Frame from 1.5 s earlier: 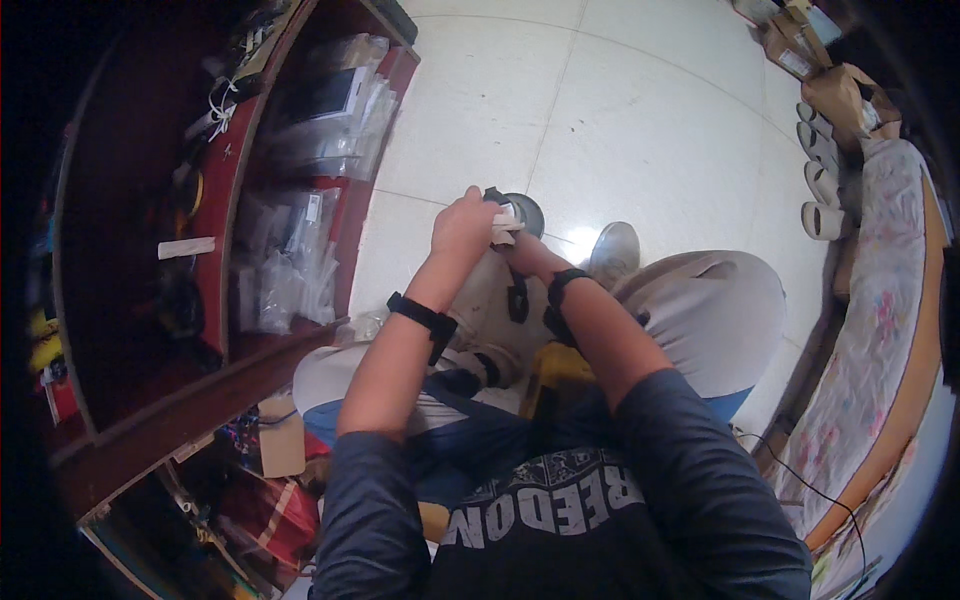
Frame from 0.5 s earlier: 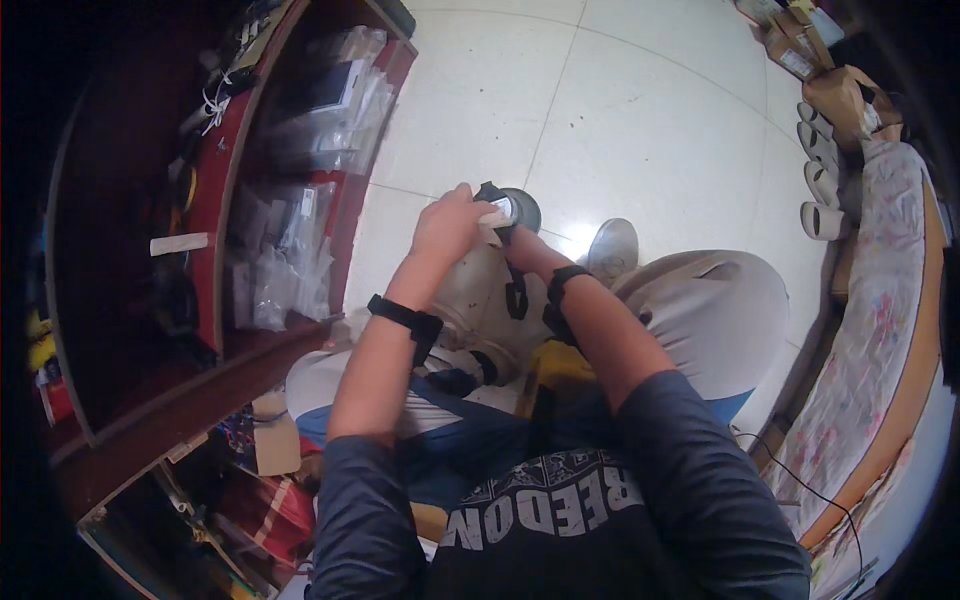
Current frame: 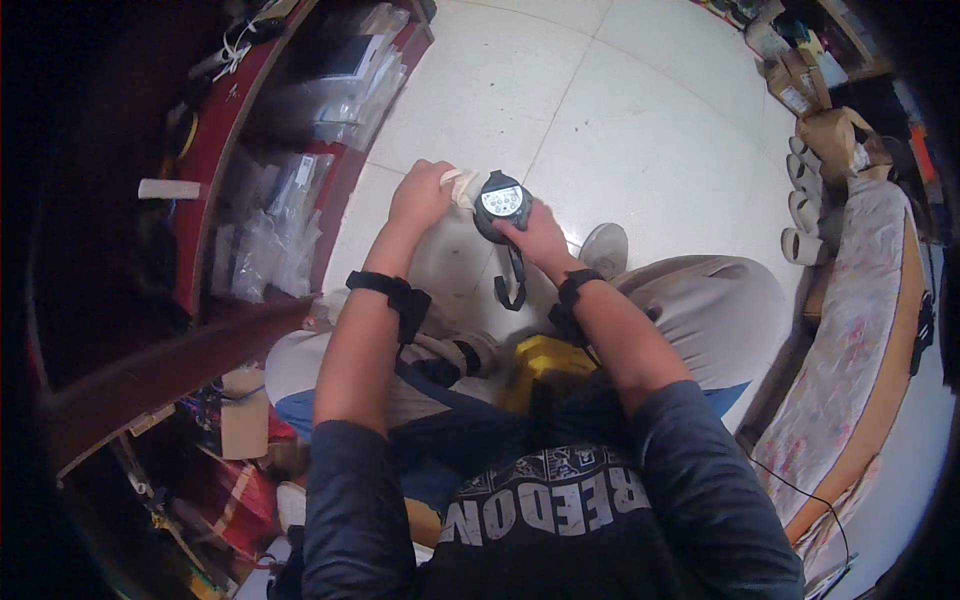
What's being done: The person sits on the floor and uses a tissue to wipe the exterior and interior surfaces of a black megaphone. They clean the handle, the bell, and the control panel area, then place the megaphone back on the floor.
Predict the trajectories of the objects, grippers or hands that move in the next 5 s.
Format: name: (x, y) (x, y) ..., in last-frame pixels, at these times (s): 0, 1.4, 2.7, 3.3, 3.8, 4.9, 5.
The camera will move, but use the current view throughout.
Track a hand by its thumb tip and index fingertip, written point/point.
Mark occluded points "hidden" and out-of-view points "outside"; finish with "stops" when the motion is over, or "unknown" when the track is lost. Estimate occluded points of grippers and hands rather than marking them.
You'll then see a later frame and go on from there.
crumpled white tissue: (463, 187) (466, 182) (462, 193) (474, 176) (471, 189) (492, 200) (484, 196)
left hand: (449, 181)/(450, 169) (455, 183)/(452, 170) (461, 186)/(466, 178) (464, 162)/(479, 153) (459, 166)/(463, 168) (491, 204)/(494, 190) (488, 198)/(486, 183)
right hand: (497, 228)/(520, 203) (530, 190)/(537, 190) (563, 181)/(561, 181) (522, 160)/(513, 157) (551, 184)/(555, 190) (525, 211)/(538, 191) (531, 200)/(540, 185)

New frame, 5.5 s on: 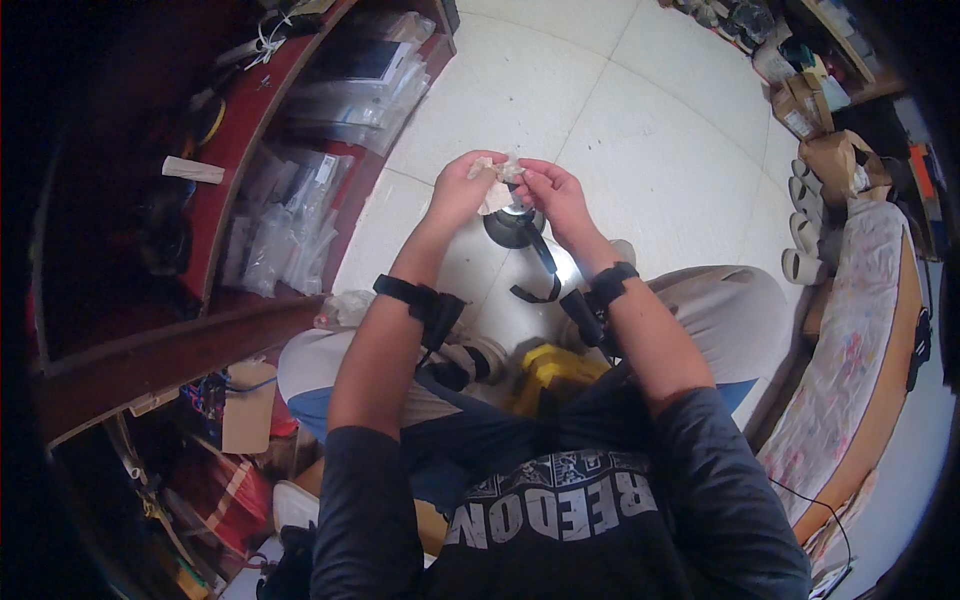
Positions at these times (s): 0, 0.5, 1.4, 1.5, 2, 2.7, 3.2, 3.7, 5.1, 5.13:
crumpled white tissue: (498, 180) (490, 171) (514, 155) (520, 157) (497, 163) (503, 162) (489, 159) (499, 158) (509, 161) (506, 162)
left hand: (491, 173)/(502, 161) (482, 161)/(478, 141) (493, 151)/(497, 146) (500, 159)/(506, 150) (496, 155)/(484, 145) (507, 169)/(495, 143) (482, 153)/(477, 131) (494, 151)/(489, 134) (517, 166)/(517, 143) (514, 166)/(512, 144)
right hand: (529, 171)/(519, 163) (535, 156)/(521, 158) (522, 154)/(532, 140) (524, 158)/(535, 145) (504, 173)/(509, 146) (512, 175)/(515, 144) (529, 137)/(517, 126) (508, 162)/(506, 138) (516, 148)/(519, 159) (518, 149)/(519, 160)

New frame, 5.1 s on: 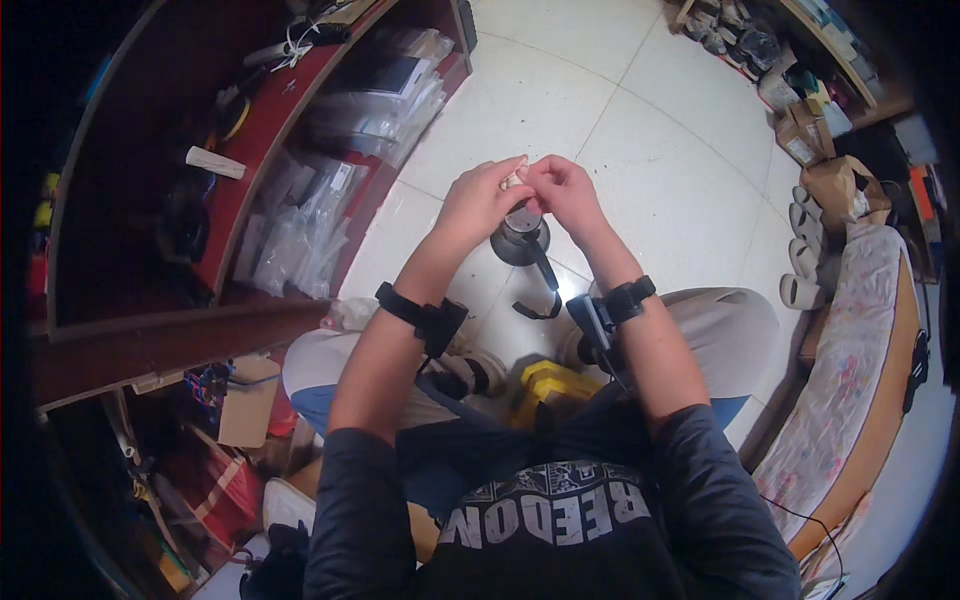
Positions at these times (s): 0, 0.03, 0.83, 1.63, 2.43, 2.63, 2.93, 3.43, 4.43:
black megaphone: (521, 234) (521, 234) (511, 227) (532, 201) (618, 234) (593, 240) (535, 233) (538, 226) (550, 227)
crumpled white tissue: (516, 180) (513, 181) (490, 201) (524, 154) (612, 184) (552, 191) hidden hidden (506, 123)
left hand: (523, 185)/(524, 163) (520, 185)/(519, 164) (500, 200)/(493, 193) (533, 152)/(531, 130) (609, 196)/(612, 159) (559, 173)/(559, 155) (506, 177)/(529, 175) (509, 181)/(513, 162) (493, 154)/(511, 101)
right hand: (522, 168)/(525, 178) (524, 169)/(525, 180) (523, 252)/(529, 246) (611, 185)/(573, 234) (649, 214)/(630, 254) (616, 199)/(604, 238) (561, 163)/(542, 203) (537, 188)/(523, 172) (541, 195)/(533, 174)

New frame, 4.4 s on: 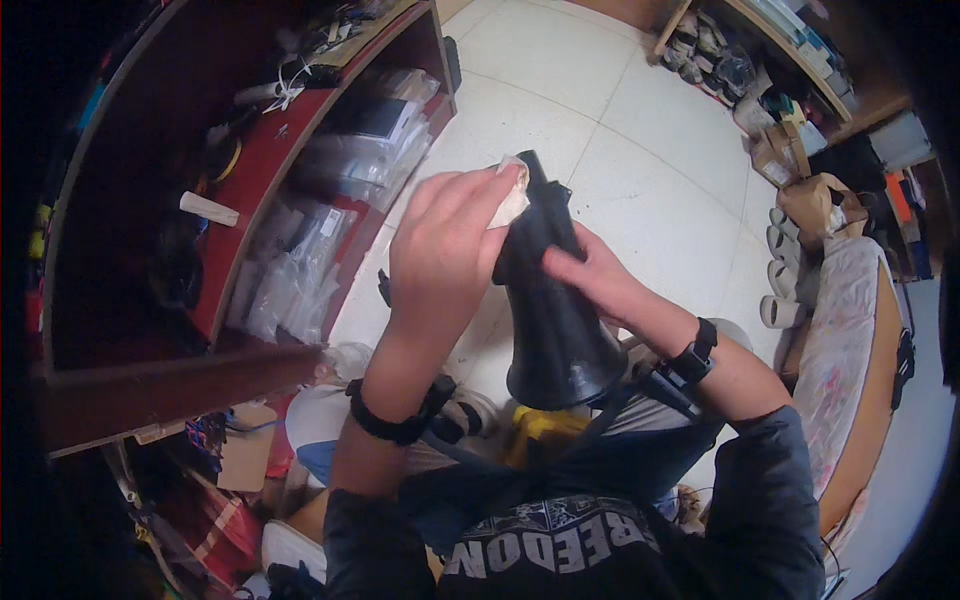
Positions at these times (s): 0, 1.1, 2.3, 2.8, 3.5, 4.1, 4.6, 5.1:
black megaphone: (549, 288) (560, 290) (605, 212) (593, 196) (620, 193) (604, 183) (594, 176) (596, 206)
crumpled white tissue: (510, 192) (535, 205) (591, 311) (621, 314) (512, 219) (525, 208) (604, 272) (510, 226)
left hand: (497, 222)/(515, 172) (529, 234)/(546, 202) (567, 325)/(595, 304) (595, 324)/(612, 309) (528, 228)/(531, 203) (533, 228)/(527, 203) (585, 286)/(602, 266) (521, 229)/(515, 213)
right hand: (539, 257)/(529, 231) (567, 204)/(543, 209) (645, 146)/(631, 138) (648, 147)/(643, 132) (704, 141)/(649, 121) (611, 149)/(615, 132) (590, 154)/(615, 138) (591, 170)/(604, 157)

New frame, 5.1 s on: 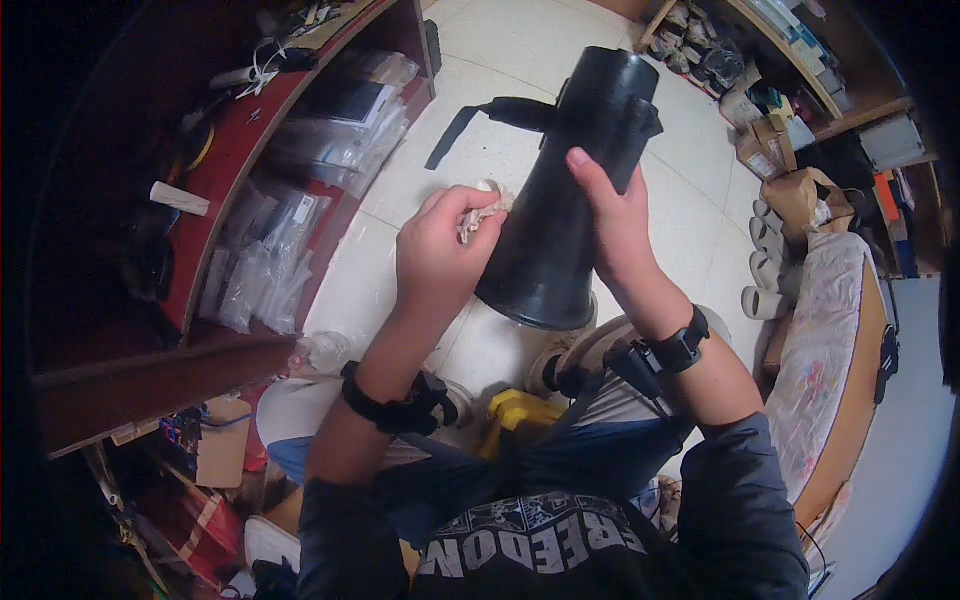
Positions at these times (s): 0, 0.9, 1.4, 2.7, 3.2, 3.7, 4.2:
black megaphone: (574, 192) (565, 203) (597, 177) (574, 199) (587, 193) (574, 194) (577, 191)
crumpled white tissue: (483, 211) (542, 244) (547, 251) (523, 233) (534, 246) (551, 256) (544, 254)
left hand: (495, 215)/(488, 198) (527, 261)/(556, 247) (515, 271)/(557, 255) (511, 245)/(524, 224) (512, 258)/(536, 237) (516, 263)/(552, 249) (521, 259)/(543, 236)
right hand: (570, 154)/(584, 140) (563, 166)/(568, 156) (594, 147)/(590, 137) (601, 150)/(549, 162) (615, 149)/(559, 155) (587, 164)/(560, 156) (587, 155)/(572, 147)

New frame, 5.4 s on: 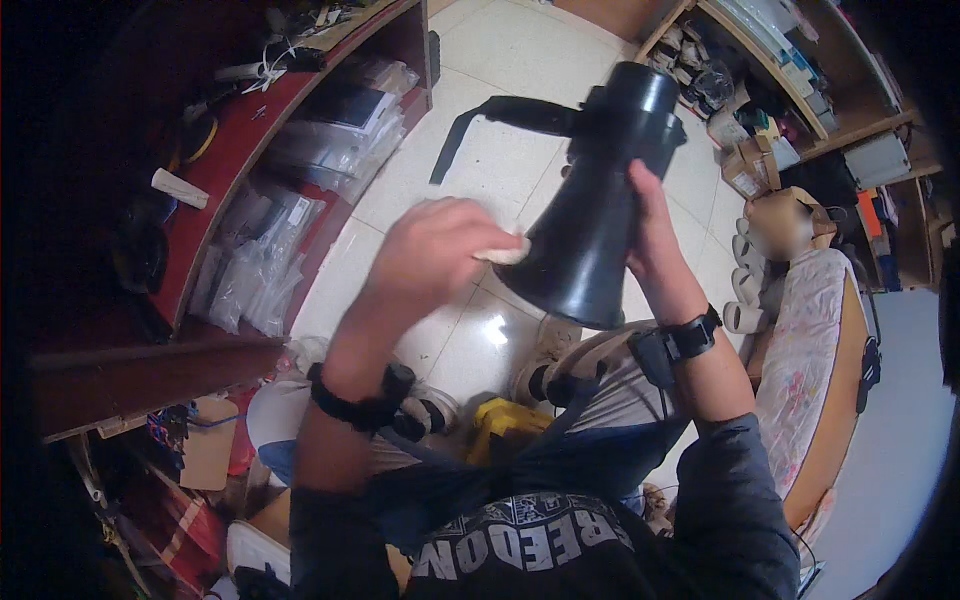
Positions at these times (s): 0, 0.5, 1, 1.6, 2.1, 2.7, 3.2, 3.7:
black megaphone: (600, 198) (601, 199) (557, 229) (554, 207) (557, 203) (574, 189) (536, 217) (521, 239)
crumpled white tissue: (507, 250) (520, 236) (467, 173) (513, 235) (556, 258) (560, 261) (510, 248) (490, 244)
left hand: (498, 258)/(520, 249) (495, 249)/(529, 231) (465, 186)/(466, 150) (504, 255)/(519, 221) (552, 273)/(562, 245) (577, 271)/(570, 244) (500, 251)/(512, 231) (473, 246)/(499, 224)
right hand: (631, 158)/(590, 154) (638, 156)/(594, 154) (607, 156)/(548, 168) (622, 155)/(573, 160) (632, 157)/(569, 153) (653, 156)/(590, 140) (599, 168)/(553, 177) (576, 183)/(534, 198)

